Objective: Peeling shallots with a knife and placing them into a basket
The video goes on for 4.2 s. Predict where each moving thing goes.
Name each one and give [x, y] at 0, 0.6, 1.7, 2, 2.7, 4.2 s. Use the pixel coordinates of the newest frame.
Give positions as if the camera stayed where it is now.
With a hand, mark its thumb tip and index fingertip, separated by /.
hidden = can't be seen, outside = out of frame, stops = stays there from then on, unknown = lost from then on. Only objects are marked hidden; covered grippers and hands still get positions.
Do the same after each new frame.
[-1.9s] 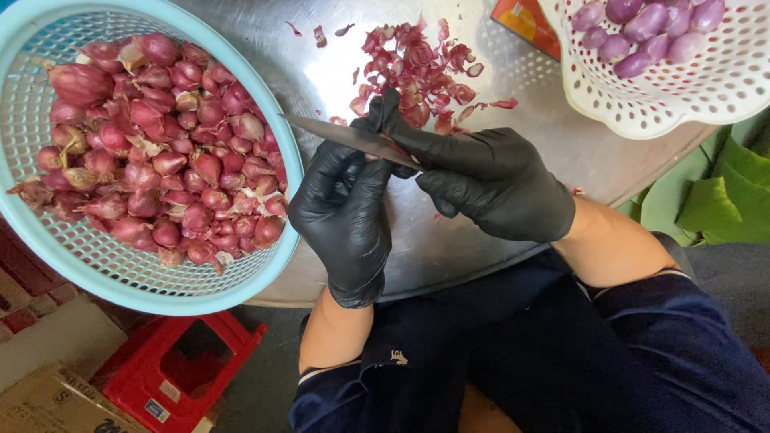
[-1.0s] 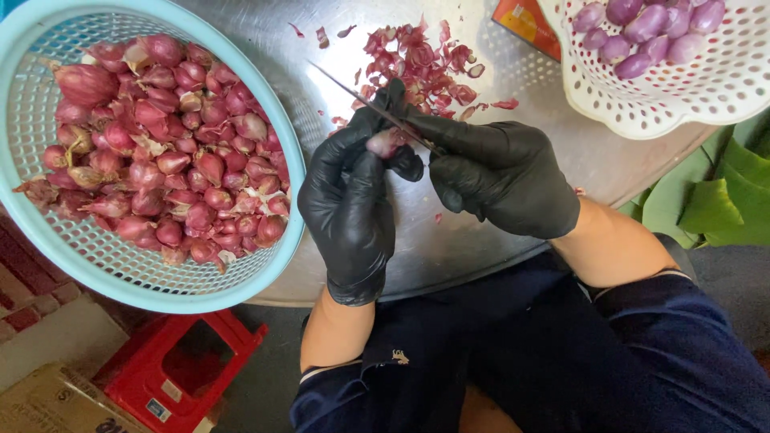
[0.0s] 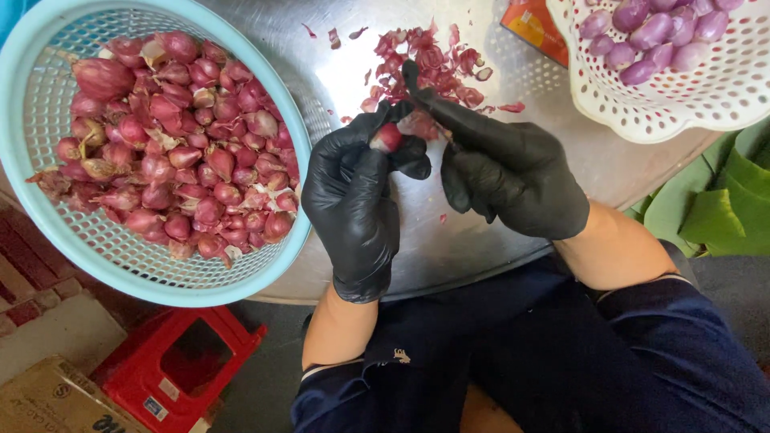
kitchen knife: [431, 115] [377, 170] [374, 158] [375, 146] [404, 133] [443, 54]
left hand: [387, 142]/[378, 131] [386, 162]/[366, 124] [398, 161]/[365, 125] [405, 161]/[366, 124] [385, 151]/[381, 121] [643, 74]/outside
right hand: [461, 155]/[429, 95] [416, 198]/[401, 116] [414, 196]/[401, 124] [421, 186]/[407, 126] [440, 179]/[412, 127] [445, 110]/[417, 59]

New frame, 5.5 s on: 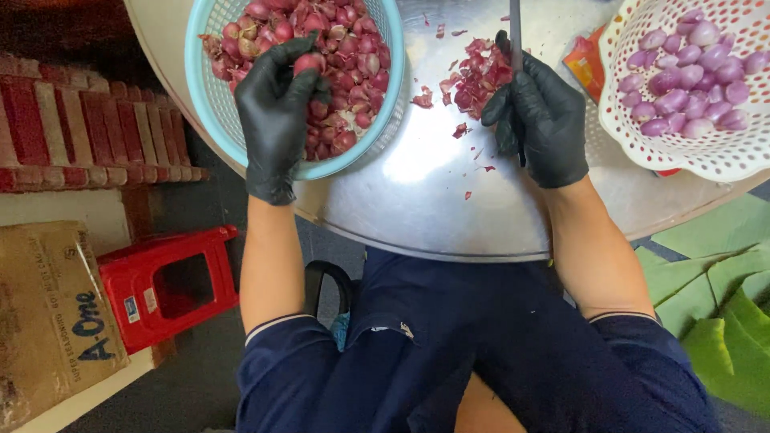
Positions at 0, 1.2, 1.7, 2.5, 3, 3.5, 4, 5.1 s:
kitchen knife: [516, 48] [450, 106] [449, 109] [455, 98] [454, 93] [488, 56] [535, 44] [467, 86]
small shallot: [308, 66] [471, 89] [475, 86] [484, 87] [483, 98] [481, 82] [467, 79] [481, 95]
left hand: [313, 61]/[310, 43] [470, 96]/[461, 76] [470, 98]/[461, 75] [477, 97]/[474, 75] [469, 108]/[469, 93] [471, 88]/[474, 64] [455, 82]/[458, 55] [478, 106]/[472, 86]
right hand: [519, 73]/[502, 43] [475, 134]/[483, 85] [473, 136]/[484, 93] [466, 129]/[472, 100] [471, 130]/[496, 103] [504, 112]/[507, 89] [532, 82]/[531, 73] [481, 124]/[497, 95]

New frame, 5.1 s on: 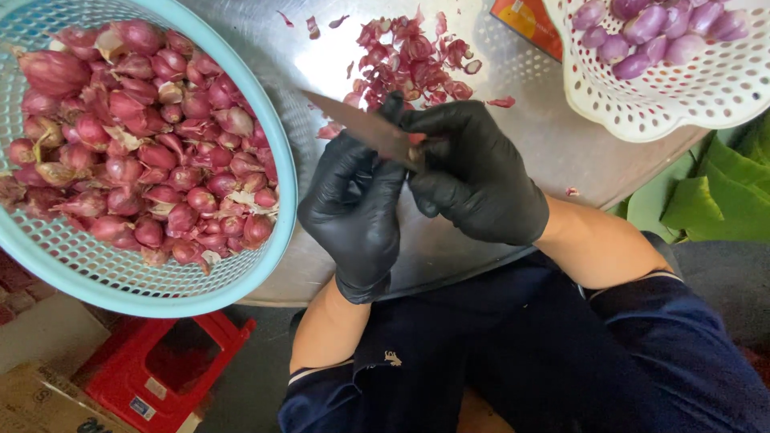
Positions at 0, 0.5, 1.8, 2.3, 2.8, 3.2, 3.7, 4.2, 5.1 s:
kitchen knife: [375, 132] [367, 115] [390, 121] [358, 147] [362, 149] [364, 143] [365, 144] [382, 128] [365, 114]
small shallot: [399, 140] [402, 135] [368, 132] [381, 131] [378, 133] [378, 130] [380, 131] [366, 131] [381, 140]
left hand: [401, 153]/[382, 133] [391, 152]/[372, 136] [370, 145]/[349, 106] [380, 151]/[358, 112] [370, 149]/[360, 111] [366, 153]/[365, 117] [369, 152]/[356, 109] [366, 149]/[343, 116] [382, 147]/[353, 124]
right hand: [414, 178]/[421, 130] [413, 173]/[420, 130] [439, 171]/[429, 76] [410, 182]/[393, 104] [414, 194]/[395, 100] [418, 181]/[399, 117] [425, 186]/[408, 113] [433, 184]/[400, 120] [410, 169]/[395, 107]

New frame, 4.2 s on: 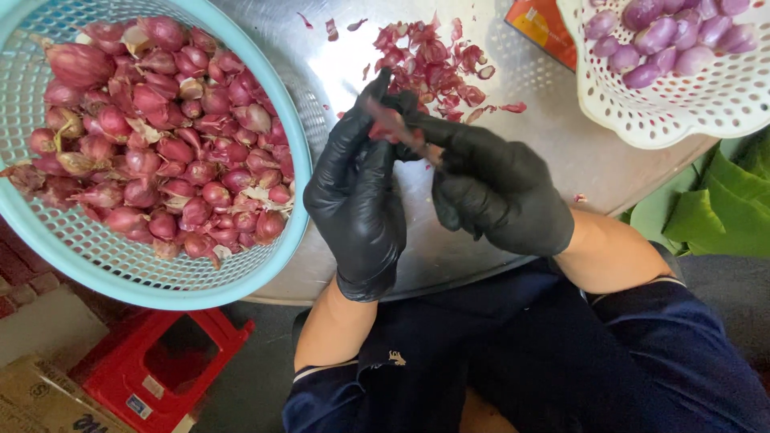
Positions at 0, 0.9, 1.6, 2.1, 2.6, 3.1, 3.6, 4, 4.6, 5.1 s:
kitchen knife: [399, 127] [382, 113] [392, 104] [441, 60] [379, 132] [381, 151] [387, 146] [384, 135] [407, 115] [400, 110]
small shallot: [384, 130] [397, 139] [390, 133] [386, 130] [398, 127] [400, 135] [399, 133] [395, 139] [396, 128] [395, 132]
left hand: [382, 148]/[362, 114] [398, 146]/[371, 123] [383, 144]/[367, 110] [381, 146]/[376, 95] [383, 147]/[376, 119] [398, 149]/[378, 99] [405, 142]/[386, 95] [412, 149]/[387, 129] [391, 146]/[378, 97] [397, 143]/[375, 97]
right hand: [449, 183]/[416, 120] [424, 168]/[412, 107] [440, 167]/[422, 110] [464, 129]/[475, 35] [441, 186]/[421, 104] [435, 194]/[421, 116] [441, 197]/[422, 123] [445, 191]/[415, 128] [453, 169]/[433, 115] [451, 173]/[434, 96]

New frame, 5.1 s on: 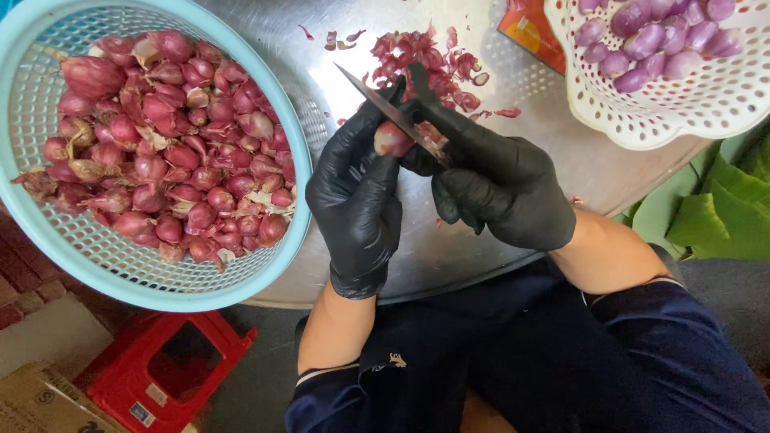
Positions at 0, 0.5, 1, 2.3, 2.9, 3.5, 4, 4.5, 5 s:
kitchen knife: [397, 118] [382, 131] [405, 89] [473, 47] [389, 127] [424, 83] [387, 114] [384, 130] [383, 130]
left hand: [394, 149]/[373, 105] [389, 154]/[376, 116] [387, 143]/[402, 114] [389, 142]/[390, 116] [388, 147]/[384, 113] [389, 143]/[382, 106] stops
right hand: [447, 177]/[429, 104] [436, 179]/[418, 126] [454, 151]/[433, 102] [484, 107]/[456, 46] [451, 177]/[425, 119] [468, 152]/[446, 87] [441, 179]/[408, 112] [433, 184]/[415, 116] [433, 183]/[413, 113]

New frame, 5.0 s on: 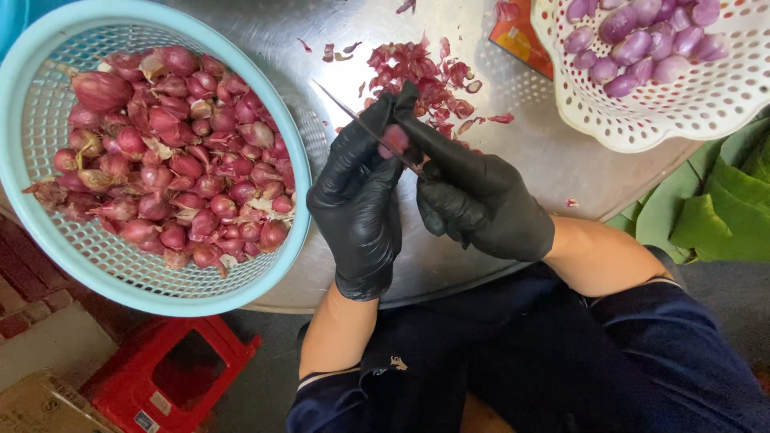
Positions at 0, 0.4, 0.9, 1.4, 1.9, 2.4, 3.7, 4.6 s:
kitchen knife: [378, 137] [391, 106] [376, 138] [380, 138] [406, 65] [406, 121] [400, 96] [405, 18]
left hand: [400, 152]/[378, 112] [392, 156]/[370, 114] [395, 150]/[372, 109] [405, 151]/[389, 120] [380, 142]/[366, 96] [378, 148]/[367, 107] [382, 136]/[374, 98] [390, 143]/[384, 109]
right hand: [427, 188]/[407, 120] [436, 173]/[413, 111] [428, 185]/[410, 127] [428, 187]/[405, 125] [453, 154]/[433, 97] [435, 164]/[415, 119] [440, 161]/[413, 115] [446, 112]/[436, 63]

